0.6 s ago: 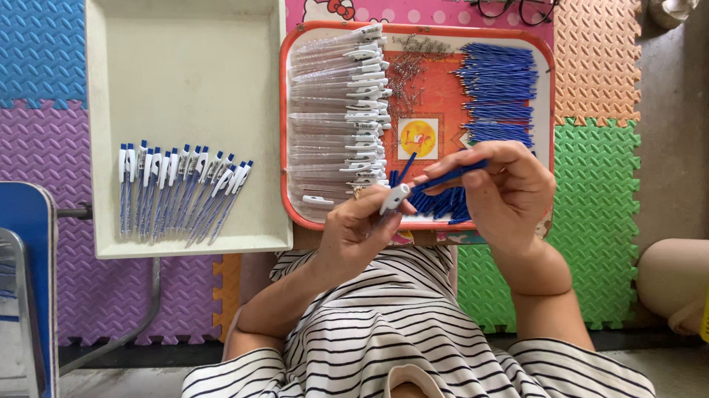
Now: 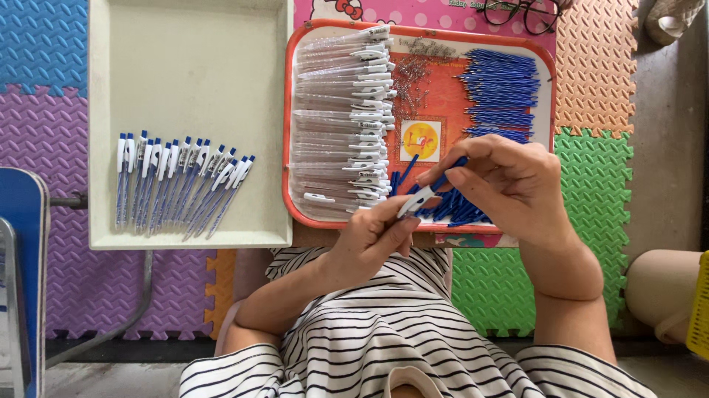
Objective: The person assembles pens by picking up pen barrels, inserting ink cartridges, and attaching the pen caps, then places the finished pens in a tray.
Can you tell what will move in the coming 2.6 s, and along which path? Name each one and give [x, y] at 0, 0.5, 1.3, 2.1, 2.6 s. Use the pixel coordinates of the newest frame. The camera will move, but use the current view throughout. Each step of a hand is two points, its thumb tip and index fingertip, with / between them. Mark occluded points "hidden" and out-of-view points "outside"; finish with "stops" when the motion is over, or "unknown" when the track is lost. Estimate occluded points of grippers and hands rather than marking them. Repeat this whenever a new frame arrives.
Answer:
clear pen barrel with white clip: [411, 207] [419, 209] [424, 195] [426, 190] [408, 179]
blue pen plunger: [446, 176] [449, 182] [448, 157] [445, 162] [421, 152]
left hand: [414, 220]/[431, 200] [420, 229]/[436, 225] [428, 231]/[445, 238] [428, 220]/[448, 205] [410, 199]/[419, 200]
right hand: [444, 171]/[440, 165] [440, 180]/[432, 181] [451, 169]/[441, 132] [423, 214]/[436, 144] [400, 204]/[404, 112]

